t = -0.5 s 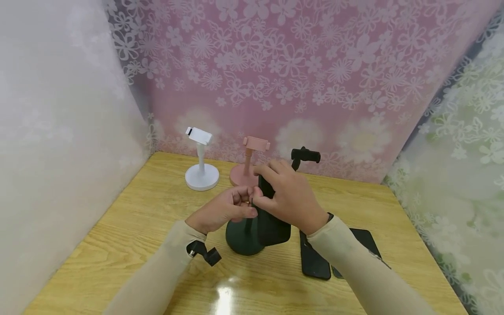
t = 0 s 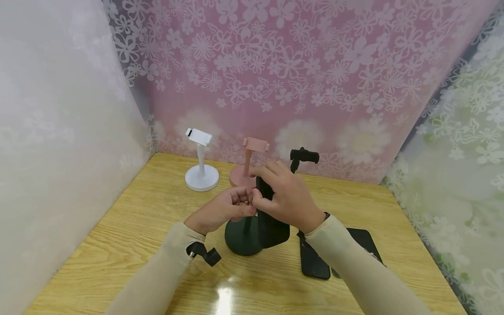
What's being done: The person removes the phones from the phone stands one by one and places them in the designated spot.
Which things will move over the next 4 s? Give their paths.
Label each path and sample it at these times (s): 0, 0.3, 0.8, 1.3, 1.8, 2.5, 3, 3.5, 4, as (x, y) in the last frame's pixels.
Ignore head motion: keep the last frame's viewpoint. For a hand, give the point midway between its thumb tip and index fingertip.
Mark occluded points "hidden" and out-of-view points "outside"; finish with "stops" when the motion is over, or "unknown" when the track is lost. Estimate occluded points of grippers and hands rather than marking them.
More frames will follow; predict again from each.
black smartphone: (272, 214) (271, 216) (271, 214) (339, 230) (397, 245) (408, 261) (400, 261) stops
left hand: (263, 205) (262, 205) (261, 202) (275, 201) (275, 202) (275, 202) (274, 203) (270, 207) (270, 207)
right hand: (258, 181) (256, 181) (260, 181) (333, 208) (397, 217) (392, 232) (380, 232) (377, 236) (378, 236)

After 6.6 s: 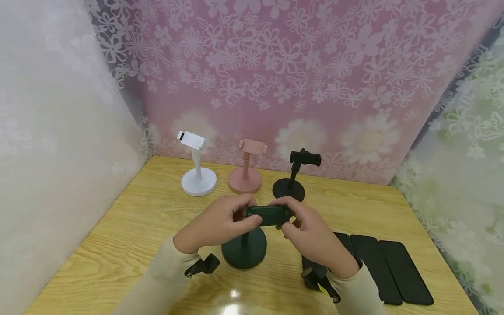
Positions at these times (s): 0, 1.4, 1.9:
dark green phone stand: (245, 236) (298, 226) (344, 191)
left hand: (263, 218) (240, 188) (247, 190)
right hand: (280, 211) (335, 184) (379, 155)

